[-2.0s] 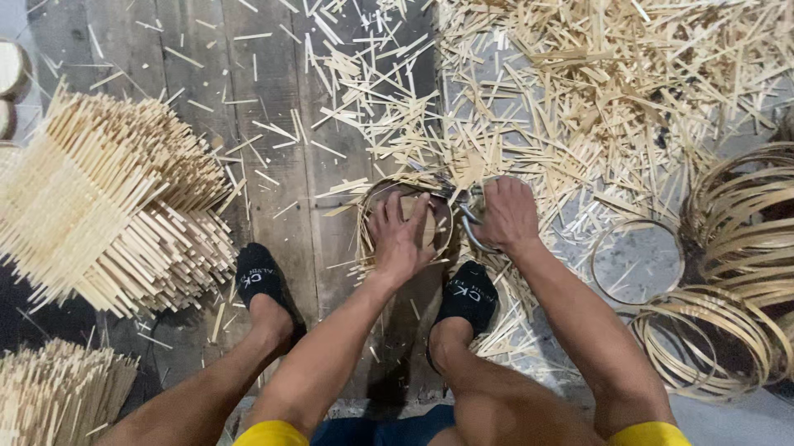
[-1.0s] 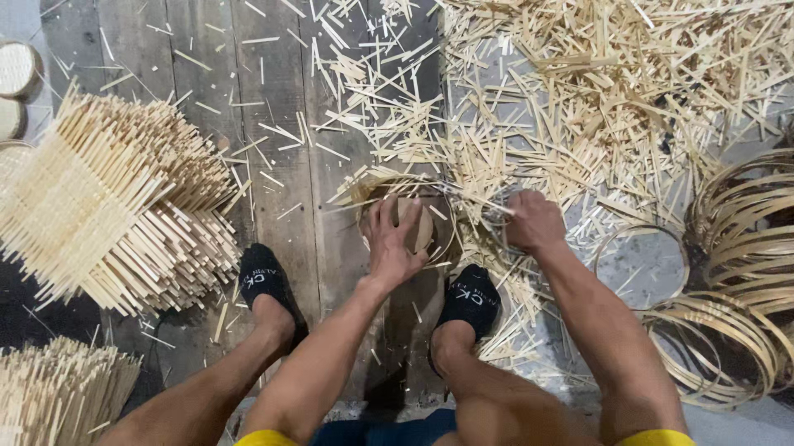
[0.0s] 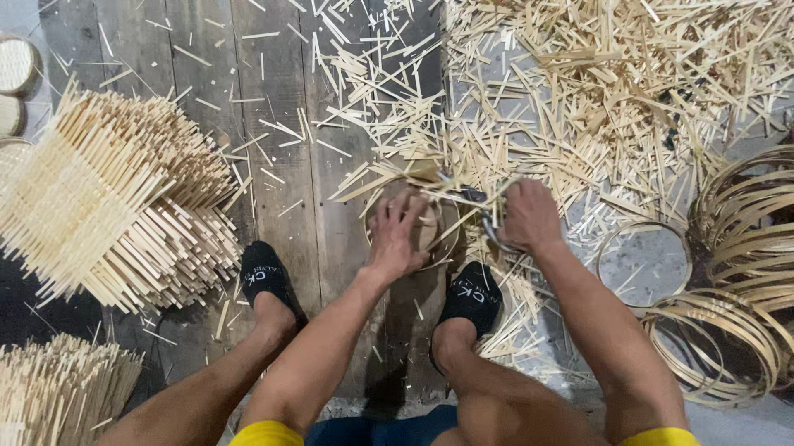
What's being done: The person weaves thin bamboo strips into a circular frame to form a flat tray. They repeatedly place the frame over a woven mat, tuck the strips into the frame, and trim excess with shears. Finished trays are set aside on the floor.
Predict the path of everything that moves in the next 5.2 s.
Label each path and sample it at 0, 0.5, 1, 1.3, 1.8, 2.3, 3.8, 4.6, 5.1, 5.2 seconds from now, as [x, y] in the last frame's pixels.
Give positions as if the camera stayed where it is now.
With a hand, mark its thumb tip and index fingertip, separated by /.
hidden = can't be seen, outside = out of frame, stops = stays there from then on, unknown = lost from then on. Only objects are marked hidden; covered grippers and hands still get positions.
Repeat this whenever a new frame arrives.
metal shears: [474, 202] [469, 198] [493, 189] [537, 179] [542, 184] stops
round wooden mold with knob: [412, 224] [414, 226] [411, 226] [411, 227] [416, 239] [409, 235] [412, 230] [431, 216] stops
round woven bamboo tray: [412, 225] [414, 227] [412, 227] [412, 228] [421, 235] [413, 235] [411, 235] [424, 211] stops
left hand: [420, 258]/[427, 196] [434, 250]/[419, 191] [427, 261]/[427, 200] [405, 189]/[400, 160] [436, 205]/[435, 194] [378, 206]/[372, 205] [408, 267]/[408, 264] [406, 208]/[401, 198] [406, 198]/[408, 195] [402, 196]/[404, 201]
right hand: [508, 214]/[513, 199] [498, 211]/[507, 197] [507, 212]/[527, 191] [527, 213]/[551, 192] [448, 220]/[454, 218] [506, 167]/[501, 174] [453, 241]/[455, 244] [417, 233]/[449, 212] stops

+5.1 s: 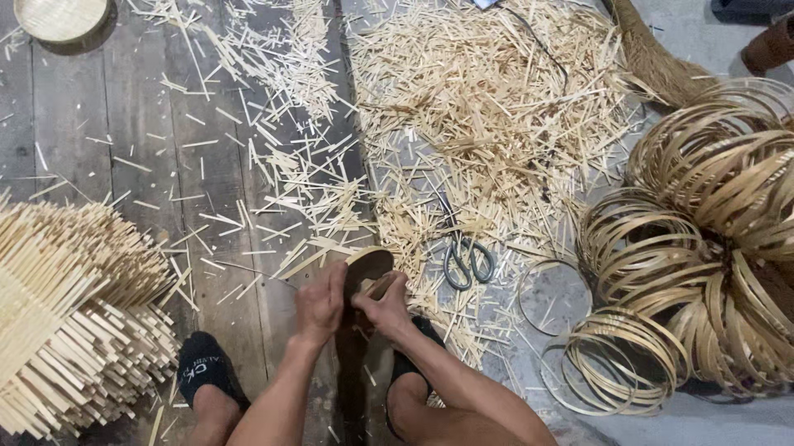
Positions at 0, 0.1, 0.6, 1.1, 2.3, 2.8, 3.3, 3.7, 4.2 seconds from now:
round wooden mold with knob: [371, 282] [371, 281] [371, 279] [380, 289] [342, 291] [336, 285] stops
round woven bamboo tray: [360, 273] [360, 271] [359, 272] [321, 294] [165, 28] [165, 28] [165, 28] hidden hidden
square woven bamboo mat: [31, 328] [31, 328] [31, 328] [31, 328] [31, 328] outside outside [22, 319] [21, 324]
left hand: [341, 265]/[344, 262] [338, 264]/[341, 269] [341, 261]/[344, 262] [276, 262]/[284, 286] [302, 284]/[288, 270] [107, 308]/[72, 299] [88, 294]/[98, 288] [158, 310]/[147, 288] [134, 279]/[132, 286]
right hand: [355, 299]/[388, 277] [354, 297]/[388, 274] [358, 296]/[389, 273] [392, 300]/[396, 271] [369, 295]/[371, 289] [365, 295]/[364, 302] [378, 299]/[378, 311] [384, 304]/[381, 315] [383, 306]/[379, 315]

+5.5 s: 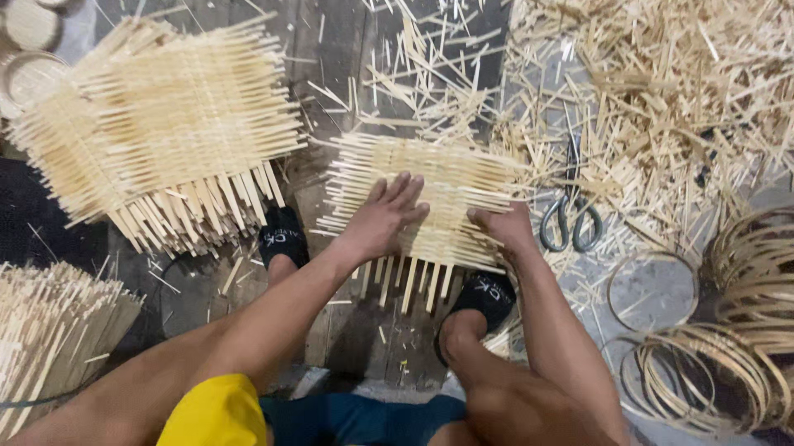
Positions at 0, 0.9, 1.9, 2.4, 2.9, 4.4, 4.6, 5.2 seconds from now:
thin bamboo ring frame: [653, 292] [664, 291] [444, 271] [432, 248] [415, 204] [412, 206] [411, 206] [427, 205]
left hand: [401, 248]/[429, 204] [398, 254]/[423, 204] [410, 148]/[384, 177] [388, 156]/[384, 187] [374, 182]/[373, 172] [373, 194]/[367, 185] [373, 192]/[366, 186] [418, 161]/[421, 153]
right hand: [471, 212]/[476, 199] [611, 290]/[613, 289] [553, 176]/[554, 218] [518, 191]/[511, 205] [468, 199]/[477, 193] [467, 201]/[474, 196] [463, 199]/[469, 192] [394, 242]/[388, 198]

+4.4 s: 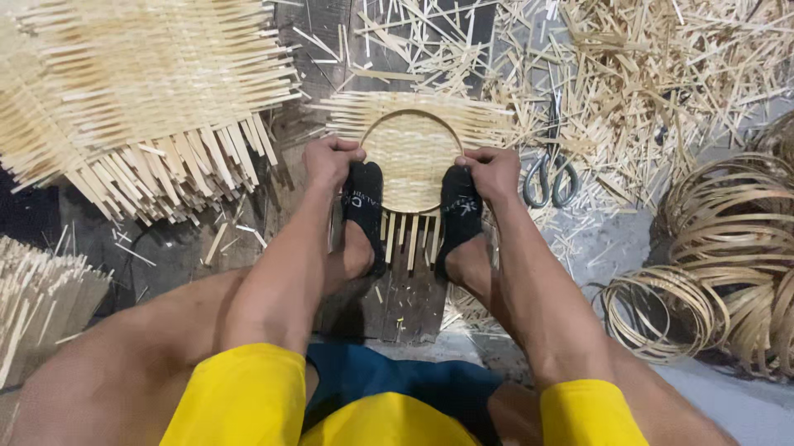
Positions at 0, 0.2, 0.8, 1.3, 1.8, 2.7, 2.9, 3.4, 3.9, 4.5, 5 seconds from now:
square woven bamboo mat: [412, 161] [412, 161] [420, 156] [414, 152] [418, 150] [409, 166] [409, 163] [404, 164] [401, 167] [393, 167] [410, 168]
thin bamboo ring frame: [412, 161] [411, 164] [419, 170] [414, 168] [415, 166] [408, 170] [405, 166] [402, 167] [400, 170] [392, 168] [409, 170]
left hand: [364, 153]/[357, 144] [364, 151]/[356, 145] [412, 118]/[414, 109] [410, 119]/[413, 106] [410, 116]/[414, 106] [416, 103]/[401, 118] [422, 103]/[400, 118] [420, 107]/[404, 119] [375, 108]/[366, 115] [367, 117]/[359, 138] [426, 97]/[404, 104]
right hand: [458, 159]/[464, 154] [456, 156]/[460, 150] [389, 201]/[384, 156] [370, 214]/[381, 168] [371, 206]/[375, 174] [428, 109]/[424, 122] [431, 105]/[435, 113] [435, 110]/[427, 144] [375, 111]/[389, 117] [369, 112]/[391, 112] [447, 105]/[439, 130]

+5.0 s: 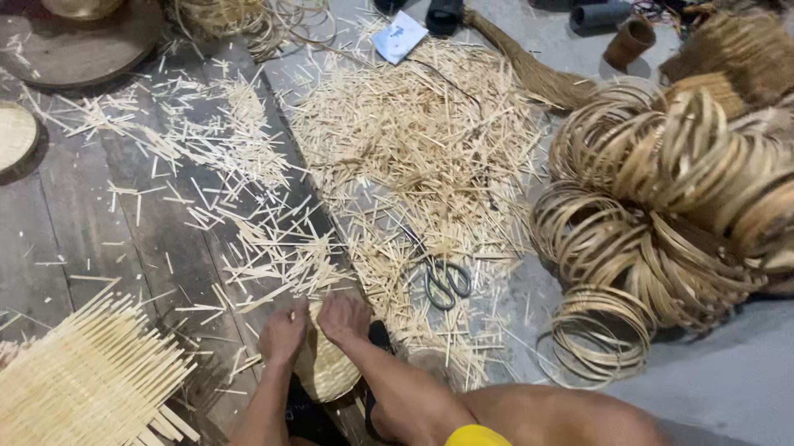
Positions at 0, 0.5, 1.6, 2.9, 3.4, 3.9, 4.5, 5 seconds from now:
metal shears: [435, 268] [435, 268] [457, 299] [409, 303] [391, 299] [383, 299] [394, 301] [396, 305]
square woven bamboo mat: [326, 351] [318, 347] [331, 337] [344, 336] stops
thin bamboo ring frame: [326, 353] [318, 350] [333, 341] [344, 337] stops
left hand: [306, 292]/[297, 302] [324, 321]/[282, 297] [363, 339]/[336, 314] [376, 341]/[336, 307] [366, 350]/[353, 306] [374, 347]/[338, 305] [378, 369]/[357, 313] [366, 354]/[342, 312]
right hand: [324, 289]/[332, 307] [373, 238]/[380, 253] [455, 316]/[457, 310] [419, 315]/[431, 300] [407, 306]/[416, 294] [398, 307]/[409, 286] [411, 299]/[418, 295] [411, 295]/[423, 296]

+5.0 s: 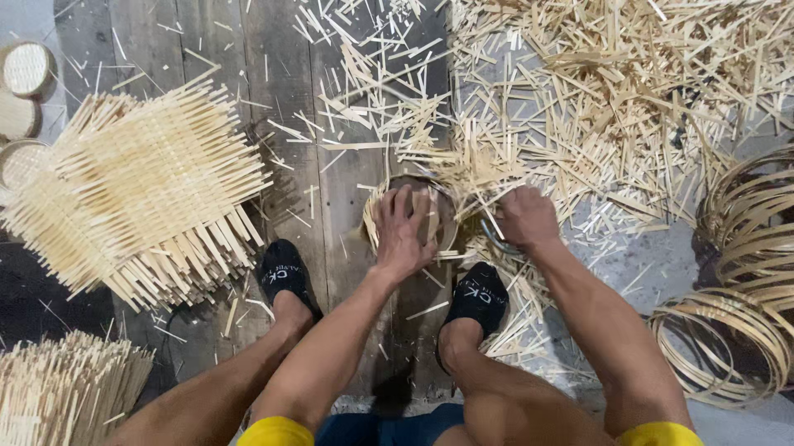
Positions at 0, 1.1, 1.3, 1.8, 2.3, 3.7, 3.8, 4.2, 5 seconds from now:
metal shears: [481, 208] [476, 205] [478, 207] [490, 209] [499, 215] [563, 180] stops
round wooden mold with knob: [413, 218] [403, 218] [406, 218] [408, 221] [410, 226] [425, 232] [429, 233] [426, 234] [426, 228]
square woven bamboo mat: [411, 219] [401, 220] [404, 221] [407, 221] [410, 225] [425, 229] stops
thin bamboo ring frame: [411, 219] [401, 220] [404, 221] [407, 221] [410, 225] [425, 229] stops
left hand: [430, 244]/[423, 193] [436, 226]/[384, 190] [435, 234]/[397, 188] [428, 251]/[417, 196] [416, 268]/[433, 209] [441, 207]/[431, 183] [450, 206]/[437, 181] [445, 202]/[430, 181] [386, 204]/[383, 202]
right hand: [503, 206]/[517, 213] [496, 223]/[516, 214] [484, 224]/[504, 219] [490, 218]/[504, 208] [507, 223]/[506, 213] [469, 225]/[474, 213] [459, 217]/[461, 213] [459, 214]/[467, 209] [471, 237]/[467, 240]

